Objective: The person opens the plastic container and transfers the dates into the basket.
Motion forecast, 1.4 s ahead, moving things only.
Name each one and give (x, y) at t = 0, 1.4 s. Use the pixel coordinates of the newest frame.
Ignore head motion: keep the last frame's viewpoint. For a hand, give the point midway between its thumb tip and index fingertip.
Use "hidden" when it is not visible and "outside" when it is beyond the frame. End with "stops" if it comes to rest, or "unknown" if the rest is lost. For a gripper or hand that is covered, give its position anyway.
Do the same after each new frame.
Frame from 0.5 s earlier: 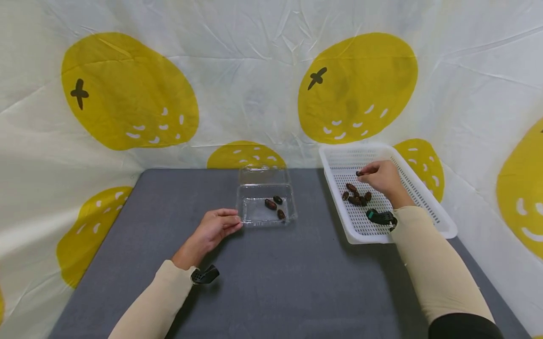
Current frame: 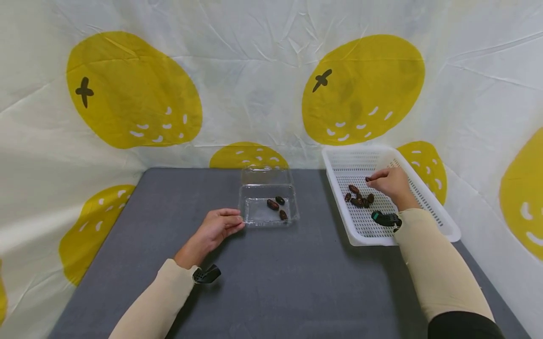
right hand: (375, 182) (335, 169)

